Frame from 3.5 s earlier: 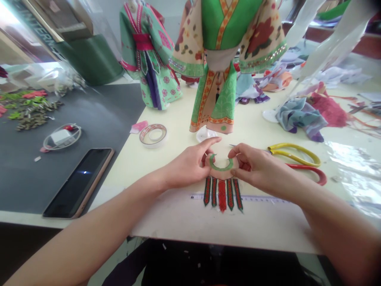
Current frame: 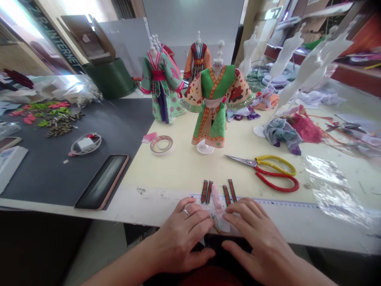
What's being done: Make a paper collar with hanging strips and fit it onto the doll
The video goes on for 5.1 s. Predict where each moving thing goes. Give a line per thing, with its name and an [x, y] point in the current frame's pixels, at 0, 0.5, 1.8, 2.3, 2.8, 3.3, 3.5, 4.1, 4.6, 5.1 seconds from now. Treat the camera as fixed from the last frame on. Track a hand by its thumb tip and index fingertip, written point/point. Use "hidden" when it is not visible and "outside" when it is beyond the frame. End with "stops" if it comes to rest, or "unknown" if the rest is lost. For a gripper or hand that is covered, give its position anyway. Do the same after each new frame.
left hand: [211, 247]/[214, 224] [216, 250]/[215, 227] [223, 255]/[220, 227] stops
right hand: [228, 235]/[223, 224] [255, 230]/[239, 232] [220, 197]/[223, 206] [225, 202]/[229, 211] [221, 204]/[227, 210] stops

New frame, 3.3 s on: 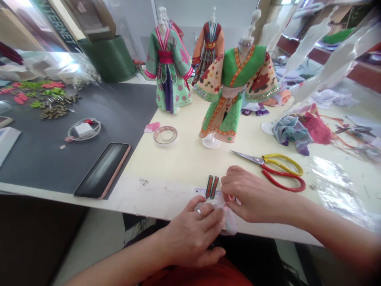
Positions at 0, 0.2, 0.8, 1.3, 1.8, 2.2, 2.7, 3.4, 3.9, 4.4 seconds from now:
left hand: [225, 248]/[226, 222] [226, 249]/[226, 221] [225, 248]/[225, 222] [225, 249]/[226, 223] [225, 249]/[226, 222] [225, 248]/[225, 222] [225, 245]/[225, 222] [220, 231]/[226, 221] [217, 225]/[220, 229] [226, 240]/[228, 226]
right hand: [230, 200]/[233, 206] [230, 200]/[234, 207] [230, 198]/[232, 205] [230, 198]/[233, 205] [229, 199]/[232, 205] [228, 197]/[232, 205] [229, 195]/[227, 196] [232, 198]/[231, 205] [230, 203]/[227, 206] [236, 208]/[233, 212]

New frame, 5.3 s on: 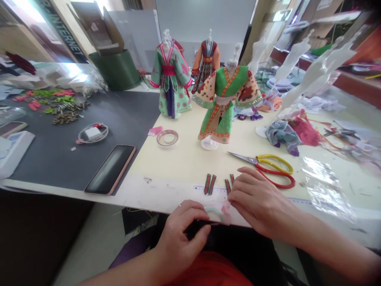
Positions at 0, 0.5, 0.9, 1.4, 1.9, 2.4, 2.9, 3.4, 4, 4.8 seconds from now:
curved paper collar with green trim: [217, 213] [195, 197] [200, 207] [212, 200] [215, 210] [211, 218] [217, 207] [216, 212] [210, 204] [212, 215]
red pointed paper strip with pale back: [227, 211] [201, 191] [208, 193] [220, 194] [223, 194] [224, 192] [224, 192] [226, 194] [224, 214] [227, 222]
left hand: [205, 222]/[209, 222] [195, 216]/[194, 197] [195, 207]/[194, 203] [209, 196]/[210, 180] [225, 209]/[217, 205] [229, 216]/[220, 202] [230, 224]/[227, 194] [222, 206]/[214, 203] [216, 205]/[210, 204] [220, 216]/[223, 217]
right hand: [234, 200]/[230, 207] [209, 184]/[209, 192] [221, 182]/[218, 193] [231, 189]/[228, 196] [236, 186]/[230, 195] [236, 182]/[230, 188] [237, 184]/[231, 189] [239, 185]/[233, 193] [253, 239]/[232, 233] [247, 222]/[236, 229]

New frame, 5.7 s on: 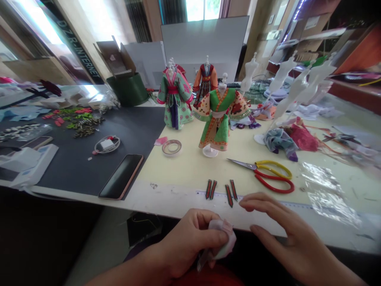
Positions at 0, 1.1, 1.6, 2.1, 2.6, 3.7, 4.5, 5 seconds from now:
curved paper collar with green trim: [224, 237] [224, 232] [227, 239] [229, 234] [227, 236] [228, 239] [192, 173] [190, 187]
red pointed paper strip with pale back: [228, 226] hidden hidden hidden hidden [225, 243] [191, 185] [192, 188]
left hand: [231, 238]/[225, 245] [235, 241]/[228, 235] [232, 246]/[233, 240] [239, 257]/[224, 237] [231, 256]/[217, 242] [214, 227]/[207, 229] [185, 170]/[182, 162] [178, 183]/[176, 174]
right hand: [255, 224]/[242, 208] [255, 254]/[242, 258] [230, 241]/[240, 248] [238, 240]/[242, 242] [236, 242]/[239, 244] [242, 233]/[247, 238] [207, 172]/[208, 175] [206, 190]/[210, 196]

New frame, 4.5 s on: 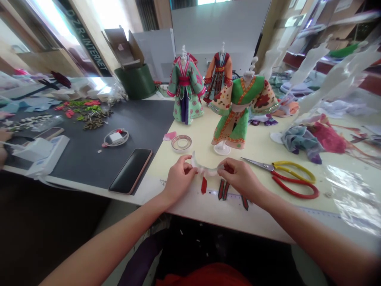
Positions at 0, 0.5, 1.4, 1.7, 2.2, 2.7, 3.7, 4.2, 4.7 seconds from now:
curved paper collar with green trim: [205, 171] [207, 188] [213, 177] [214, 174] [214, 172] [211, 171] [211, 169] stops
red pointed paper strip with pale back: [204, 184] [204, 187] [205, 192] [209, 189] [210, 187] [210, 187] [212, 179] [209, 175] [208, 172]
left hand: [197, 168]/[194, 158] [192, 182]/[189, 172] [207, 167]/[208, 165] [204, 166]/[208, 162] [204, 166]/[205, 161] [203, 164]/[203, 156] [209, 181]/[210, 185] [202, 177]/[204, 178] [203, 171]/[206, 161]
right hand: [221, 171]/[222, 175] [226, 193]/[230, 199] [224, 169]/[225, 174] [227, 167]/[227, 171] [230, 163]/[227, 154] [222, 168]/[214, 166] [224, 177]/[215, 179] [223, 178]/[214, 178] [221, 178]/[216, 181]

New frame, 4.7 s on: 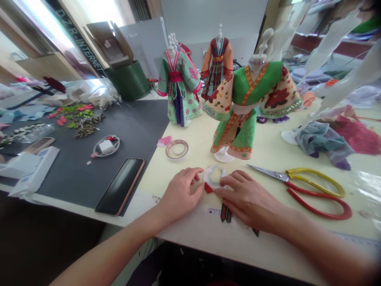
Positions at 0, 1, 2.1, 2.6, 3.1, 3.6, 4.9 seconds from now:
red pointed paper strip with pale back: [208, 188] [212, 189] [205, 183] [211, 186] [199, 169] [212, 188] hidden
left hand: [201, 185]/[204, 173] [209, 184]/[209, 190] [203, 181]/[205, 185] [207, 184]/[209, 187] [197, 165]/[196, 171] [204, 186]/[211, 185] [208, 191]/[213, 190]

